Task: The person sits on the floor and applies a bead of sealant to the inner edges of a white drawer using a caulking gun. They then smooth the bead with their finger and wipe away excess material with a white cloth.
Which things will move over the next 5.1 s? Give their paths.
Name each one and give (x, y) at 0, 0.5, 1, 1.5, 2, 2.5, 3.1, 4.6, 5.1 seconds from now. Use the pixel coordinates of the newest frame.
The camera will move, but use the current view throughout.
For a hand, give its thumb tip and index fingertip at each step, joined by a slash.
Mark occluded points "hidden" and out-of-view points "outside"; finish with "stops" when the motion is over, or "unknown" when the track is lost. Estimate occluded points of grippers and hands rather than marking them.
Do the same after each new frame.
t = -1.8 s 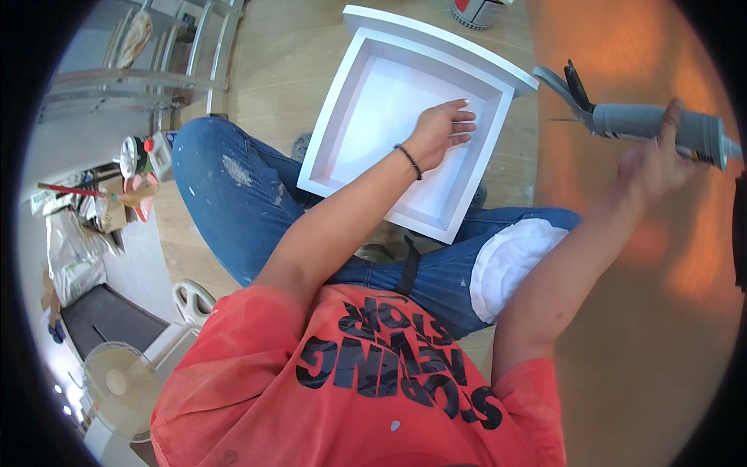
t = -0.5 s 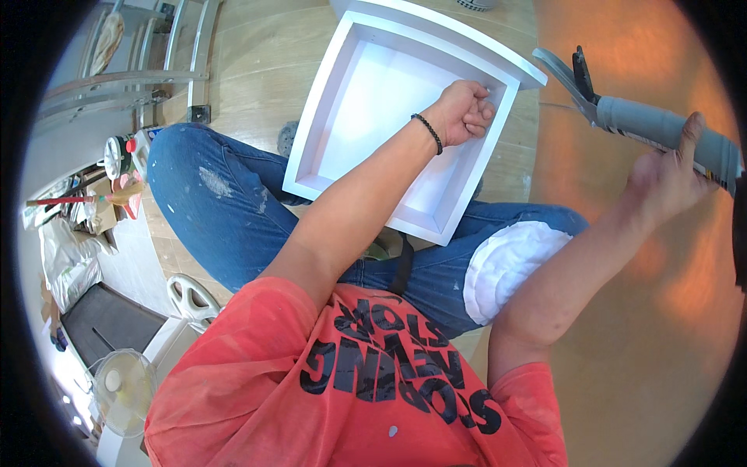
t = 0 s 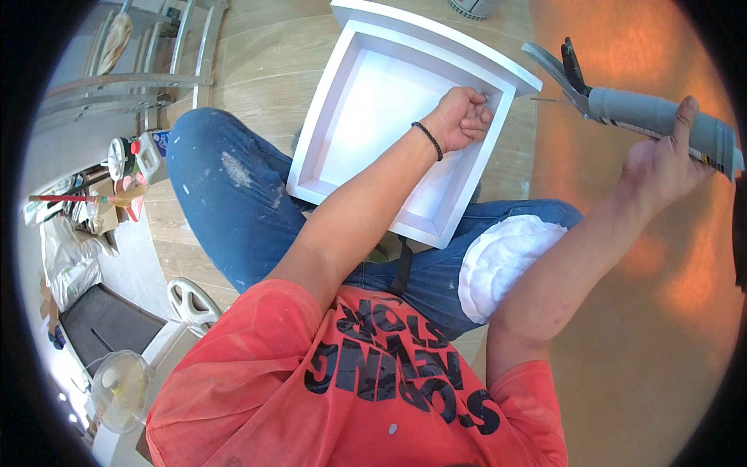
left hand: (483, 98)/(487, 102) (486, 101)/(489, 104) (493, 97)/(494, 103) (466, 112)/(476, 106) (481, 105)/(485, 106) (491, 99)/(495, 107) (476, 110)/(487, 105) (476, 110)/(487, 106) (494, 99)/(497, 107)

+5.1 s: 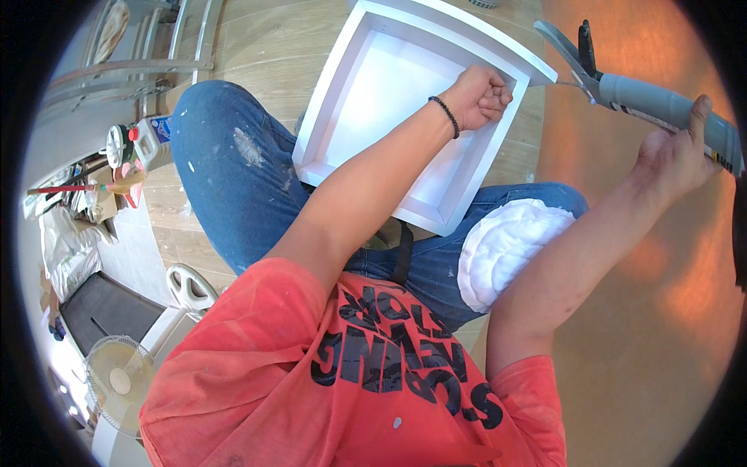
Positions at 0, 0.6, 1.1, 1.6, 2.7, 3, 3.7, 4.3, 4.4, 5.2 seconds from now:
left hand: (500, 82)/(502, 90) (484, 93)/(496, 90) (489, 91)/(500, 90) (498, 90)/(511, 84) (493, 88)/(497, 97) (485, 84)/(500, 91) (484, 91)/(491, 89) (488, 90)/(491, 88) (487, 91)/(493, 89) (470, 88)/(484, 84)

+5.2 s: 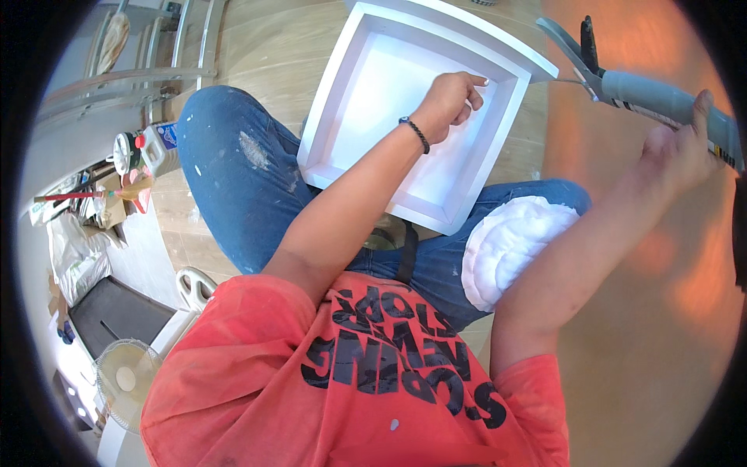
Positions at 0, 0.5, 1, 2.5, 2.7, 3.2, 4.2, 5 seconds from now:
gray caulking gun with sealant tube: (651, 98) (650, 96) (649, 95) (653, 107) (661, 112) (724, 194) (653, 245) (664, 351)
left hand: (470, 87)/(484, 82) (487, 95)/(493, 88) (491, 90)/(501, 87) (463, 91)/(467, 85) (457, 65)/(463, 52) (535, 89)/(577, 9) (402, 113)/(459, 95) (240, 133)/(252, 108)

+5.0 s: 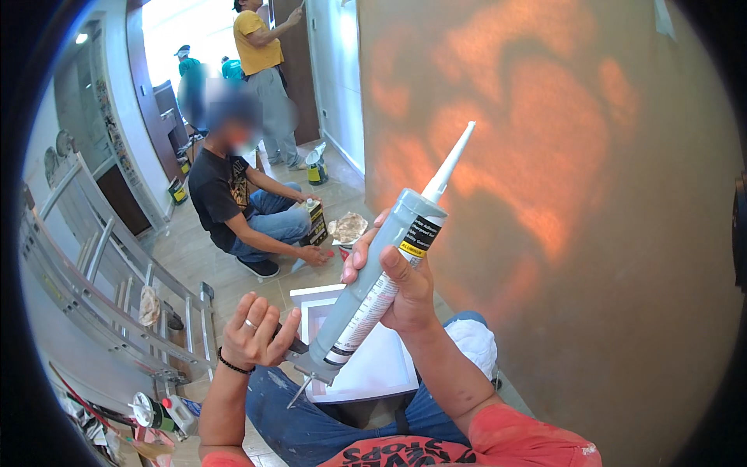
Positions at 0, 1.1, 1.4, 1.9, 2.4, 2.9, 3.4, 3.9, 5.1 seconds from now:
gray caulking gun with sealant tube: (373, 286) (378, 251) (373, 280) (371, 285) (371, 279) (414, 239) (423, 254) (433, 257) (429, 260)
left hand: (289, 325)/(295, 309) (237, 304)/(246, 260) (246, 322)/(266, 278) (252, 330)/(274, 292) (239, 333)/(255, 297) (272, 314)/(274, 295) (328, 324)/(320, 319) (330, 324)/(318, 322) (386, 322)/(387, 312)
right hand: (391, 250)/(378, 221) (362, 272)/(362, 234) (368, 298)/(360, 265) (367, 301)/(357, 269) (368, 293)/(360, 259) (386, 230)/(406, 206) (403, 232)/(420, 218) (413, 229)/(430, 213) (412, 231)/(426, 220)

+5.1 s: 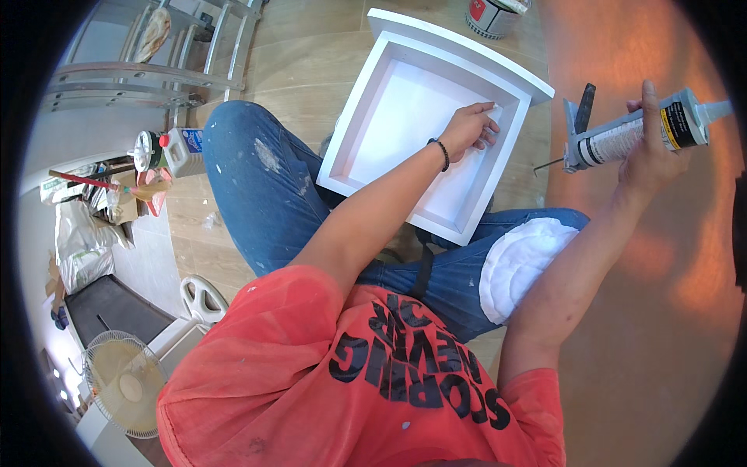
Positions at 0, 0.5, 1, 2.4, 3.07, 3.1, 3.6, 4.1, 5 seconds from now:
left hand: (486, 122)/(494, 109) (488, 126)/(498, 110) (488, 128)/(503, 112) (487, 121)/(502, 112) (477, 140)/(494, 132) (478, 137)/(494, 128) (486, 130)/(497, 114) (482, 122)/(499, 110) (486, 125)/(502, 110)
right hand: (642, 85)/(663, 96) (645, 87)/(663, 99) (646, 90)/(660, 101) (643, 88)/(653, 94) (641, 84)/(651, 89) (641, 85)/(651, 89) (640, 88)/(649, 93) (640, 87)/(648, 92) (642, 87)/(647, 85)

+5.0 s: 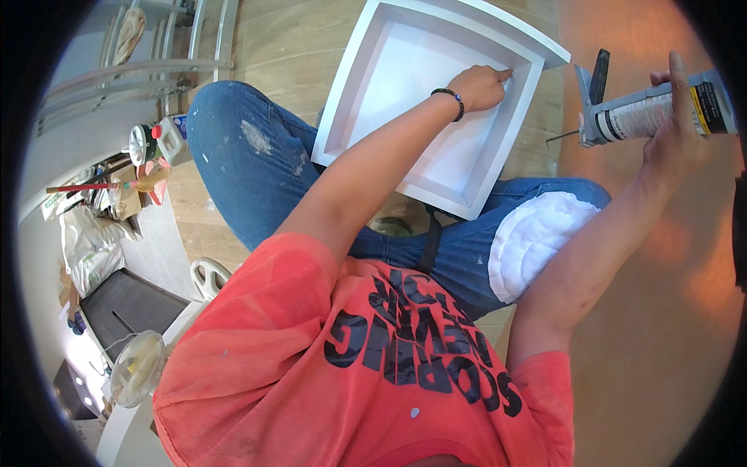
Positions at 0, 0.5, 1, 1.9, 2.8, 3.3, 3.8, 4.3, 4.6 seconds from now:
left hand: (493, 87)/(510, 71) (495, 87)/(499, 81) (495, 86)/(508, 73) (496, 87)/(512, 76) (498, 86)/(512, 79) (497, 86)/(513, 78) (473, 137)/(487, 125) (508, 99)/(512, 76) (501, 104)/(509, 81)

